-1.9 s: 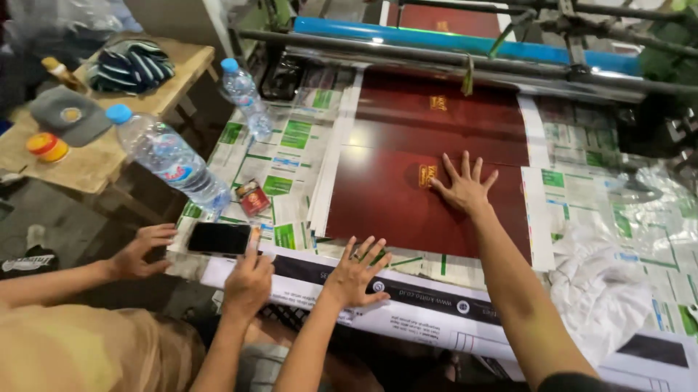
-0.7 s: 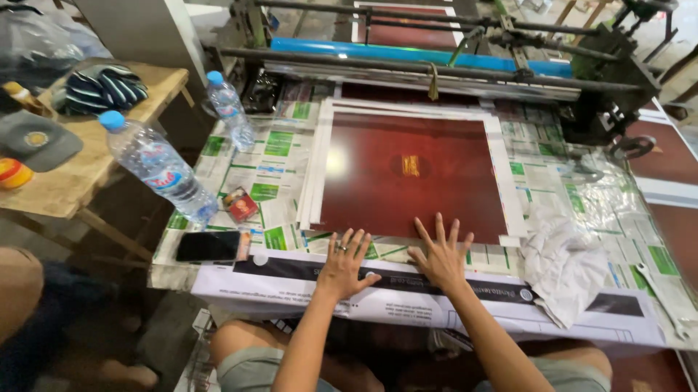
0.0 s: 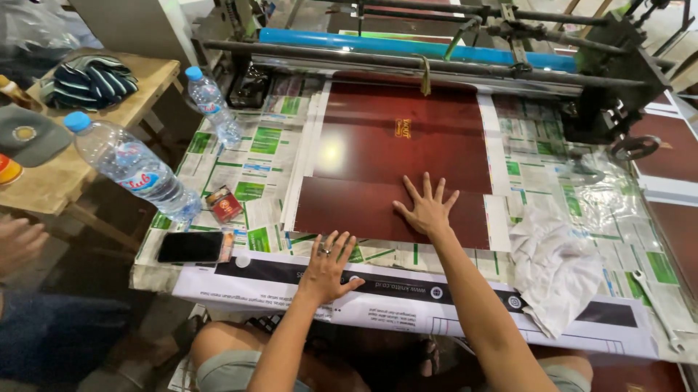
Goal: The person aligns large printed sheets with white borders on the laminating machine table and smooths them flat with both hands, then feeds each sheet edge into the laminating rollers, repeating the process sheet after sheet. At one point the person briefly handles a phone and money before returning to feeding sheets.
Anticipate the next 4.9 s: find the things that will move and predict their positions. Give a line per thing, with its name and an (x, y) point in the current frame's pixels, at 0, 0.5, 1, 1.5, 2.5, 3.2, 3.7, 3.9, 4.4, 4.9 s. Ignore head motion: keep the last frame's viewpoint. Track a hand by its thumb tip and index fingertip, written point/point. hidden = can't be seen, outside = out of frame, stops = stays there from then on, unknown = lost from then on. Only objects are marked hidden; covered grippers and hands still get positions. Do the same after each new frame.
maroon printed sheet: (402, 128) (407, 112) (403, 96) outside outside outside outside outside hidden hidden
maroon printed sheet: (390, 207) (390, 207) (390, 207) (398, 181) (399, 136) (397, 105) outside stops
maroon printed sheet: hidden hidden hidden hidden (393, 174) (393, 174) (393, 174) (393, 174) (391, 171) (394, 160)
right hand: (393, 204)/(406, 176) (391, 189)/(404, 162) (392, 180)/(406, 153) (415, 236)/(401, 211) (397, 217)/(408, 187) (401, 190)/(411, 162) (391, 221)/(403, 187) (417, 252)/(405, 221) (417, 242)/(403, 210) (432, 222)/(426, 201)

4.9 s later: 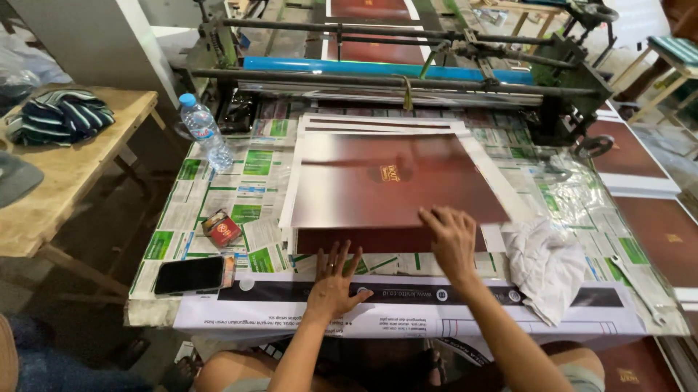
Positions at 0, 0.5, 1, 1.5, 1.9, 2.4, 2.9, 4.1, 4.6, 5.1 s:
maroon printed sheet: (389, 173) (387, 156) (395, 134) (394, 111) (387, 16) (387, 16) (387, 16) (387, 16) (387, 16) hidden
maroon printed sheet: (376, 238) (376, 238) (376, 238) (376, 238) (376, 238) (391, 179) (389, 179) (389, 113) (408, 12) (408, 12)
right hand: (430, 230)/(423, 210) (395, 236)/(403, 206) (395, 214)/(404, 186) (391, 193)/(401, 165) (406, 260)/(398, 233) (426, 226)/(409, 211) (395, 267)/(403, 235) (387, 192)/(395, 166) (392, 259)/(397, 226) (407, 230)/(407, 213)

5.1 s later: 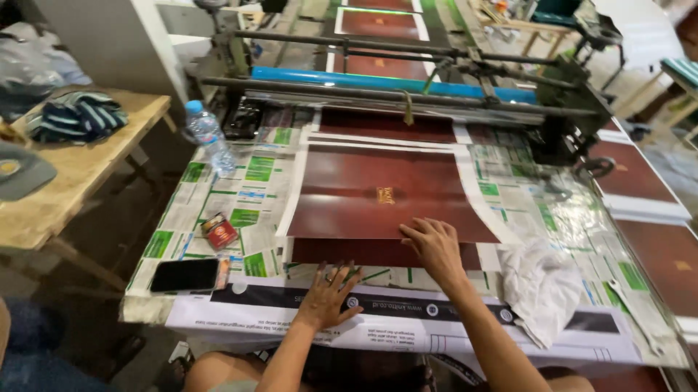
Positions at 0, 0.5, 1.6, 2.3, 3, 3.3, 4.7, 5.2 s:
maroon printed sheet: (385, 195) (392, 178) (387, 129) (387, 38) (387, 38) (387, 38) (387, 38) hidden
maroon printed sheet: (371, 253) (371, 253) (371, 253) (390, 196) (385, 187) (396, 162) (382, 46) (382, 46)
maroon printed sheet: hidden hidden hidden hidden hidden (381, 242) (381, 242) (386, 198)
right hand: (403, 242)/(403, 225) (386, 259)/(397, 229) (389, 201)/(397, 176) (404, 264)/(394, 236) (386, 275)/(394, 246) (386, 242)/(398, 215) (375, 248)/(383, 215) (398, 260)/(390, 236)

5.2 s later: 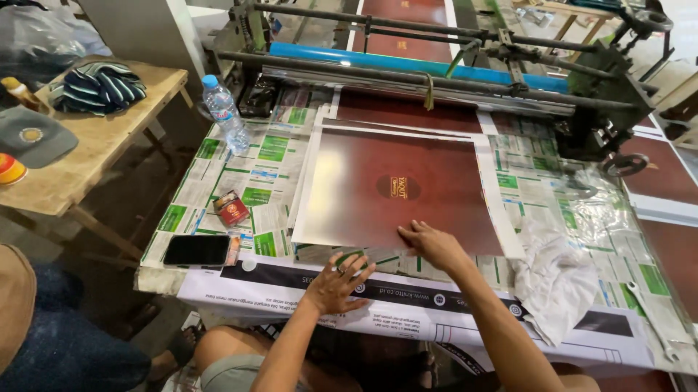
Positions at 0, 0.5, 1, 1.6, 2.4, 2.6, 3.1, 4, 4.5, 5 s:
folded banknotes: (233, 252) (233, 252) (233, 252) (233, 252) (233, 252) (233, 252) (233, 252) (228, 239) (201, 242) (107, 271)
maroon printed sheet: (398, 187) (397, 188) (404, 172) (407, 130) (375, 69) stops
left hand: (370, 300)/(371, 262) (371, 304)/(373, 266) (374, 297)/(366, 251) (372, 296)/(365, 251) (370, 297)/(365, 253) (368, 290)/(362, 249) (218, 270)/(219, 252) (225, 249)/(221, 248) (183, 245)/(183, 245) (92, 280)/(96, 282)
right hand: (407, 252)/(401, 227) (405, 247)/(402, 232) (397, 256)/(405, 228) (399, 210)/(412, 183) (397, 196)/(413, 169) (388, 246)/(401, 211) (428, 298)/(441, 273) (443, 304)/(454, 283) (436, 297)/(445, 278) (423, 273)/(433, 243)

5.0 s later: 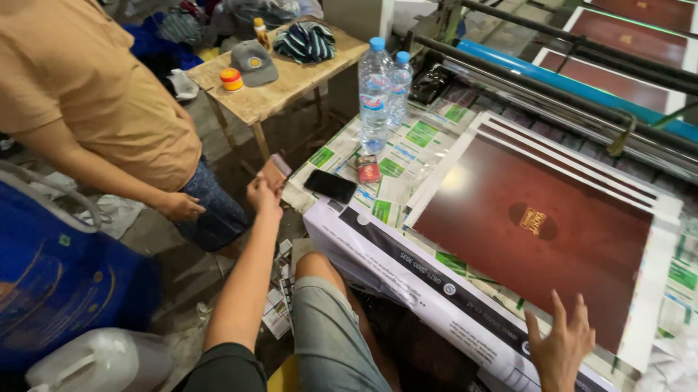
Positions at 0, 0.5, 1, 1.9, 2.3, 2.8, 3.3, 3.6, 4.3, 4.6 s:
folded banknotes: (274, 172) (250, 181) (238, 186) (207, 199) (208, 196) (212, 198) (266, 194) (339, 209) (355, 215) (359, 213)
maroon printed sheet: (532, 220) (535, 224) (538, 225) (568, 195) (578, 174) (594, 152) (623, 60) stops
left hand: (261, 174)/(262, 176) (243, 189)/(240, 183) (231, 194)/(228, 189) (207, 211)/(200, 206) (212, 208)/(206, 206) (216, 212)/(209, 210) (267, 210)/(262, 203) (328, 221)/(326, 216) (349, 234)/(348, 215) (353, 226)/(351, 214)
right hand: (526, 314)/(555, 292) (529, 308)/(540, 279) (561, 290)/(562, 272) (521, 266)/(543, 243) (534, 239)/(555, 218) (547, 225)/(572, 206) (523, 289)/(553, 267) (493, 275)/(513, 256) (503, 294)/(515, 281) (382, 217)/(388, 201)

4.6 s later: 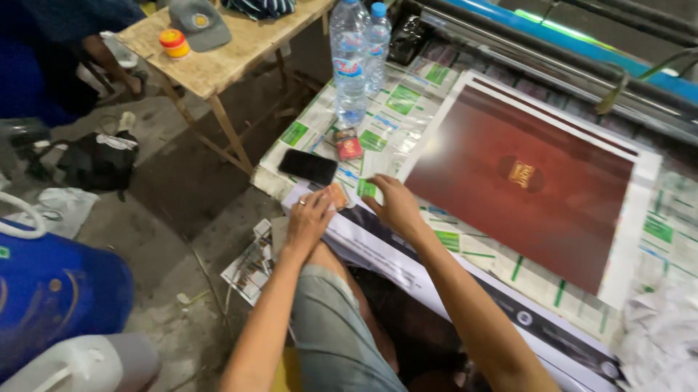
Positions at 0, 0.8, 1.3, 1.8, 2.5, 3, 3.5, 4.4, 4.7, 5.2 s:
folded banknotes: (337, 196) (335, 199) (323, 201) (328, 197) stops
maroon printed sheet: (521, 174) (521, 174) (521, 174) (521, 174) (521, 177) (551, 155) (561, 118) (604, 93) (604, 93) hidden
maroon printed sheet: hidden hidden hidden hidden hidden (518, 180) (518, 180) (518, 180) (525, 170) (536, 173)
left hand: (332, 210)/(328, 198) (335, 210)/(321, 191) (335, 212)/(319, 198) (419, 234)/(415, 219) (451, 255)/(462, 235) (453, 253)/(461, 219) (454, 253)/(458, 220) (454, 255)/(463, 220) stops
right hand: (363, 199)/(368, 182) (324, 196)/(323, 159) (321, 202)/(328, 174) (503, 272)/(525, 239) (527, 253)/(520, 233) (492, 249)/(513, 225) (506, 209)/(530, 184) (511, 257)/(513, 230) (532, 236)/(523, 220) (486, 256)/(513, 231)

